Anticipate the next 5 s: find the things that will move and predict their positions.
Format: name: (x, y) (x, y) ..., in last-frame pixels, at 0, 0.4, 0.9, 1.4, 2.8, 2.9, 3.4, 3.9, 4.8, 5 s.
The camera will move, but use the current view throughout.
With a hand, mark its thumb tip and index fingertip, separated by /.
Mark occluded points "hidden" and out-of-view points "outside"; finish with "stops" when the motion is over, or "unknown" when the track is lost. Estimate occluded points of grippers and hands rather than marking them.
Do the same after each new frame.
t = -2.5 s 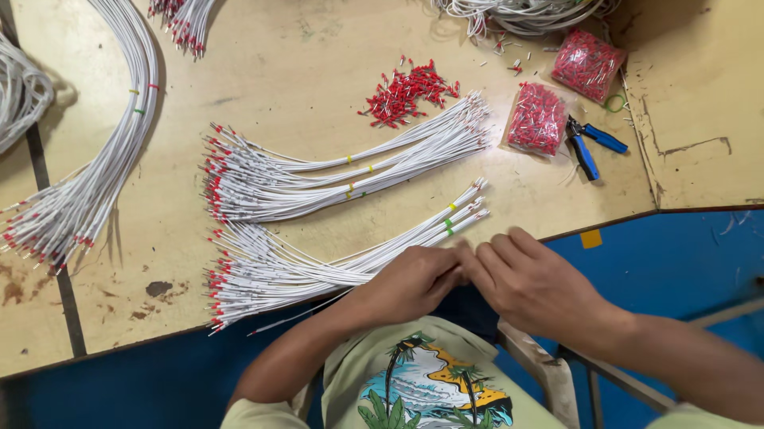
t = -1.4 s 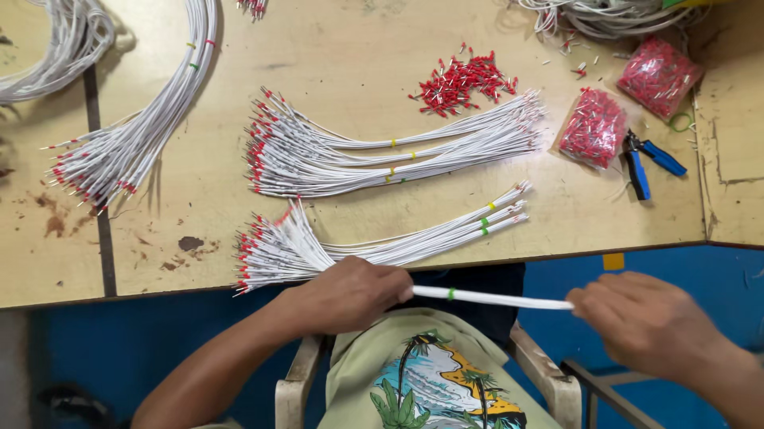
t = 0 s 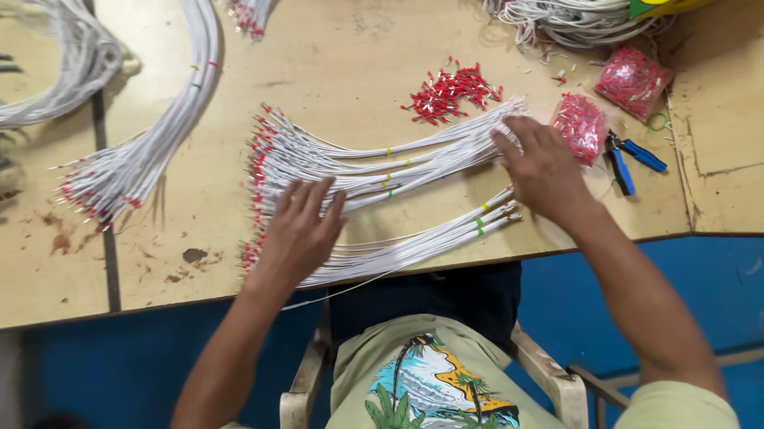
white wire bundle with yellow band: (424, 235) (447, 231) (403, 266) (377, 277) (417, 252) (417, 249) (395, 192) stops
white wire bundle with green band: (412, 247) (412, 247) (412, 247) (412, 247) (412, 247) (412, 247) (412, 247) (400, 260) (376, 288) (440, 301)
left hand: (344, 219)/(340, 193) (440, 251)/(443, 224) (508, 268)/(501, 251) (478, 319)/(471, 307) (362, 262)/(348, 257) (345, 260)/(326, 258) (365, 243)/(364, 217) (491, 248)/(495, 239) (464, 318)/(456, 304) (430, 311)/(427, 301)
right hand: (509, 162)/(498, 135) (493, 226)/(492, 207) (539, 261)/(541, 253) (547, 324)/(539, 305) (583, 253)/(583, 248) (580, 237)/(578, 234) (502, 239)/(493, 212) (513, 245)/(515, 229) (543, 324)/(534, 307) (573, 322)/(568, 301)

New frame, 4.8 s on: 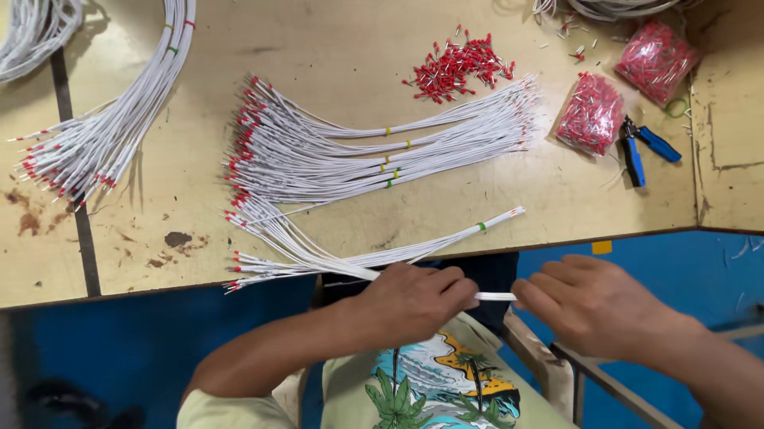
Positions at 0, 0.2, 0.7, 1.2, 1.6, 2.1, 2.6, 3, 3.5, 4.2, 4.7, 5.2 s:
white wire bundle with green band: (372, 276) (435, 288) (432, 285) (417, 281) (404, 253) (381, 181) (379, 180) (379, 180) (379, 180) (379, 180) (379, 180) hidden
white wire bundle with green band: (400, 254) (400, 254) (400, 254) (400, 254) (400, 254) (400, 254) (392, 262) (381, 286) (437, 292) (420, 289) (399, 217) (389, 185)
left hand: (463, 309)/(455, 295) (428, 302)/(425, 291) (422, 309)/(423, 282) (414, 304)/(413, 274) (359, 272)/(351, 262) (330, 192)/(334, 155) (478, 272)/(480, 245) (455, 324)/(453, 314) (438, 315)/(439, 286) (378, 310)/(381, 300) (321, 238)/(310, 233) (372, 192)/(359, 129)
right hand: (543, 316)/(535, 298) (574, 316)/(571, 295) (571, 305)/(571, 285) (587, 284)/(584, 272) (586, 234)/(590, 228) (511, 156)/(503, 122) (518, 259)/(503, 242) (535, 325)/(523, 305) (558, 310)/(548, 293) (578, 299)/(572, 285) (555, 198)/(560, 195) (463, 168)/(485, 101)

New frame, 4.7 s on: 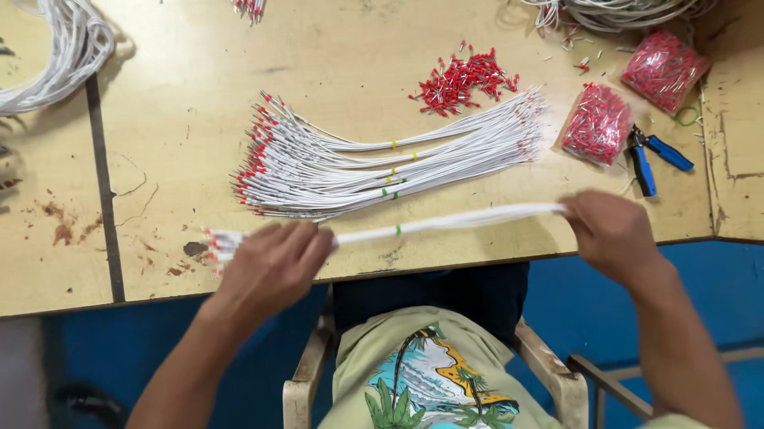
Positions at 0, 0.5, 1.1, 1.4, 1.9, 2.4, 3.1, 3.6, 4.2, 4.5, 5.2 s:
white wire bundle with green band: (398, 230) (390, 194) hidden hidden hidden hidden hidden hidden hidden hidden hidden
large bunch of white wires with red tips: (390, 178) (389, 175) (363, 218) (391, 211) (388, 212) (324, 214) stops
white wire bundle with yellow band: (394, 144) (392, 146) (363, 205) (402, 193) (391, 195) (381, 178) (343, 189) (333, 188) stops
left hand: (328, 249)/(317, 244) (379, 204)/(366, 143) (338, 241)/(339, 204) (400, 208)/(398, 199) (383, 194)/(374, 191) (389, 184)/(381, 179) (469, 158)/(462, 157) (450, 154)/(448, 159) (456, 163)/(457, 170) (457, 164)/(458, 172) (461, 177)/(458, 179)
right hand: (561, 209)/(566, 206) (468, 180)/(488, 115) (457, 228)/(463, 186) (498, 175)/(501, 158) (491, 177)/(498, 156) (466, 197)/(457, 173) (478, 144)/(473, 143) (459, 226)/(460, 188) (486, 158)/(482, 155) (474, 161)/(472, 161) (477, 175)/(481, 172)

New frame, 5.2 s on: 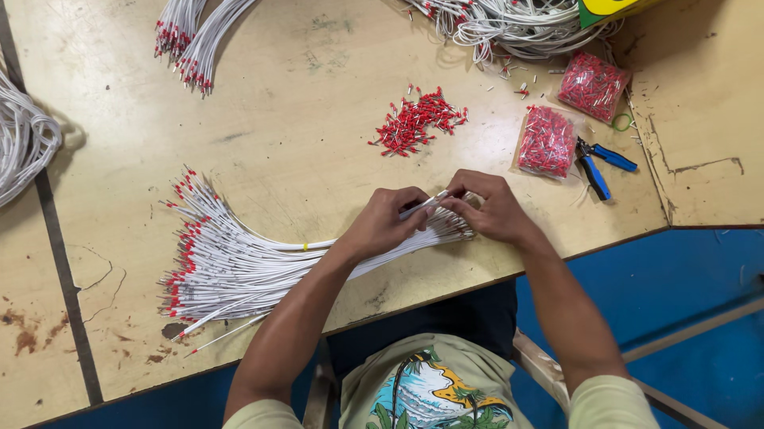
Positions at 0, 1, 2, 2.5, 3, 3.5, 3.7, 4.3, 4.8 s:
left hand: (432, 210)/(430, 211) (426, 206)/(413, 213) (432, 232)/(434, 232) (428, 208)/(424, 217) (435, 222)/(430, 231) (443, 235)/(432, 240) (449, 238)/(440, 243) (437, 217)/(431, 231) (443, 239)/(437, 243)
right hand: (446, 204)/(450, 200) (483, 194)/(475, 203) (464, 223)/(464, 220) (508, 192)/(498, 204) (453, 218)/(454, 216) (464, 228)/(466, 229) (471, 229)/(472, 230) (500, 200)/(493, 209) (462, 233)/(465, 231)

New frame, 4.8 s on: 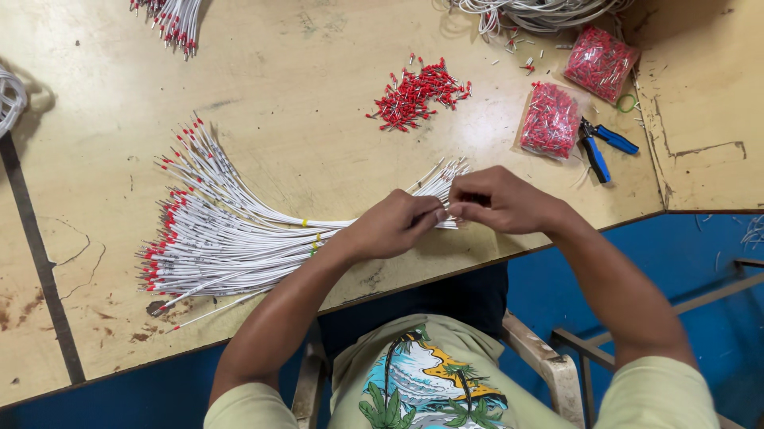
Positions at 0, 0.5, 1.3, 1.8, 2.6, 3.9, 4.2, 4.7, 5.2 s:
white wire bundle with yellow band: (304, 223) (314, 229) (308, 213) (337, 209) (304, 225) (275, 218) (277, 218) (317, 211) (318, 212)
small red ferrule: hidden hidden hidden hidden hidden hidden (408, 92) (390, 113) (389, 118)
left hand: (442, 217)/(435, 222) (429, 273)/(428, 273) (413, 160)/(419, 165) (396, 132)/(401, 127) (365, 147)/(365, 142) (366, 128)/(368, 119) (377, 137)/(379, 125) (381, 147)/(377, 135) (378, 146)/(376, 133)
right hand: (460, 212)/(464, 210) (476, 255)/(487, 249) (677, 19)/(652, 49) unknown

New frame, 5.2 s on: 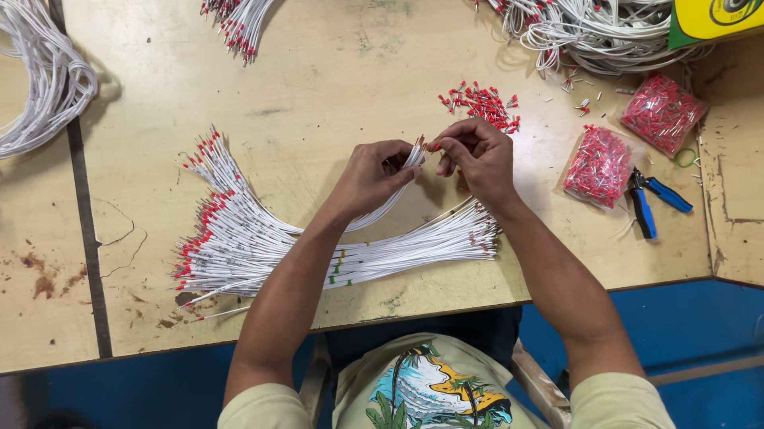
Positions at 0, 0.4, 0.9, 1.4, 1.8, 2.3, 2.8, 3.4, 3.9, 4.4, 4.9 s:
small red ferrule: (433, 147) (428, 148) (448, 184) stops
small red ferrule: hidden hidden hidden (444, 135) (436, 145) (429, 149) (439, 173) stops
small red ferrule: hidden hidden hidden hidden hidden hidden hidden (449, 136) (436, 143) (435, 146) (429, 152)
right hand: (445, 139)/(446, 135) (442, 146)/(440, 142) (450, 157)/(458, 150) (446, 142)/(446, 134) (445, 141)/(445, 134) (443, 146)/(442, 143) (453, 158)/(462, 153) (449, 143)/(457, 136) (446, 140)/(447, 136) (446, 143)/(446, 138) (441, 150)/(440, 144)

